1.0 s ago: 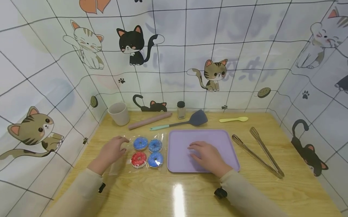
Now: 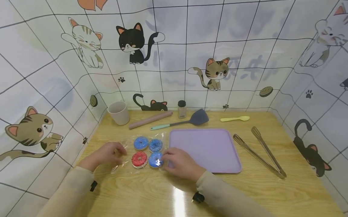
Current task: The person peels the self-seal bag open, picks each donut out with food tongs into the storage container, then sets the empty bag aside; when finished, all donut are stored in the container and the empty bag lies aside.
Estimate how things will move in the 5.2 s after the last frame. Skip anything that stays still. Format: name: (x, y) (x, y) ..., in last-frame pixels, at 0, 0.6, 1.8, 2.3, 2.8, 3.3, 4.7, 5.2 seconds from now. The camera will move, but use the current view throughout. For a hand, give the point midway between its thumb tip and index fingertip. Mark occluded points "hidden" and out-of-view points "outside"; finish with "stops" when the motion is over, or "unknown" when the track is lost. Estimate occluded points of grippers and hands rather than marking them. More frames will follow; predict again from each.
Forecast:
right hand: (163, 165) (161, 171) (168, 166) (173, 166) (176, 165) (168, 154) (172, 155) (176, 155)

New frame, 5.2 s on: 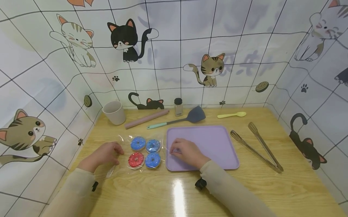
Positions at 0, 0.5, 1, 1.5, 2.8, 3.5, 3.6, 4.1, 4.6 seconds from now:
right hand: (173, 154) (174, 153) (166, 146) (166, 147) (174, 148) (171, 143) (169, 142) (166, 142) (169, 141)

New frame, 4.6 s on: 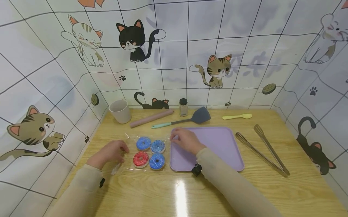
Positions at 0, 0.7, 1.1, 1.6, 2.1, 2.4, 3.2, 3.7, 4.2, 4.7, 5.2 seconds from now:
left hand: (127, 158) (128, 157) (128, 157) (134, 143) (156, 148) (160, 148) (159, 146) (156, 143) stops
right hand: (173, 141) (180, 140) (175, 144) (175, 153) (174, 154) (175, 154) (175, 155) (181, 155) (213, 149) (247, 143) (267, 149)

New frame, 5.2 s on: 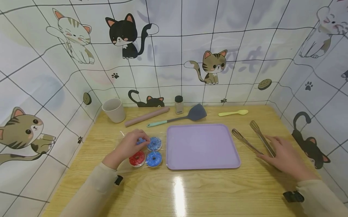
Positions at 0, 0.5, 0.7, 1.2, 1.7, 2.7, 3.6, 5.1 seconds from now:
metal food tongs: (262, 148) (262, 148) (261, 147) (257, 141) (238, 142) (194, 145) (180, 145) (186, 142)
right hand: (263, 145) (265, 148) (266, 147) (263, 143) (244, 146) (203, 148) (187, 145) (192, 143)

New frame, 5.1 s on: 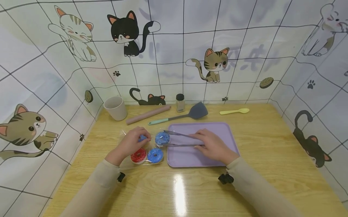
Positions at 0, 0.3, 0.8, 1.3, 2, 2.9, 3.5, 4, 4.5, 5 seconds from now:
metal food tongs: (187, 140) (197, 138) (215, 136) (230, 137) (236, 139) (209, 142) (189, 143) (186, 144) (183, 147) (178, 150)
blue donut with dark sprinkles: (162, 139) (172, 135) (191, 131) (206, 131) (212, 131) stops
right hand: (194, 142) (205, 140) (224, 139) (239, 141) (247, 144) (219, 146) (199, 144) (195, 144) (192, 145) (187, 148)

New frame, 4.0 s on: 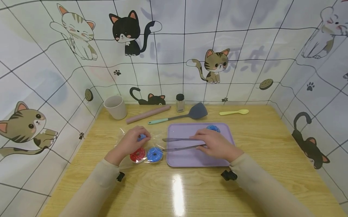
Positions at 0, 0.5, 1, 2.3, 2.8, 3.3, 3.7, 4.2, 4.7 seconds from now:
metal food tongs: (186, 144) (183, 146) (177, 150) (187, 147) (195, 146) (209, 139) (211, 137) stops
blue frosted donut: (155, 155) (155, 155) (155, 155) (159, 147) (167, 144) (181, 133) (185, 131) stops
right hand: (195, 144) (192, 145) (186, 148) (195, 148) (204, 148) (216, 142) (218, 140) stops

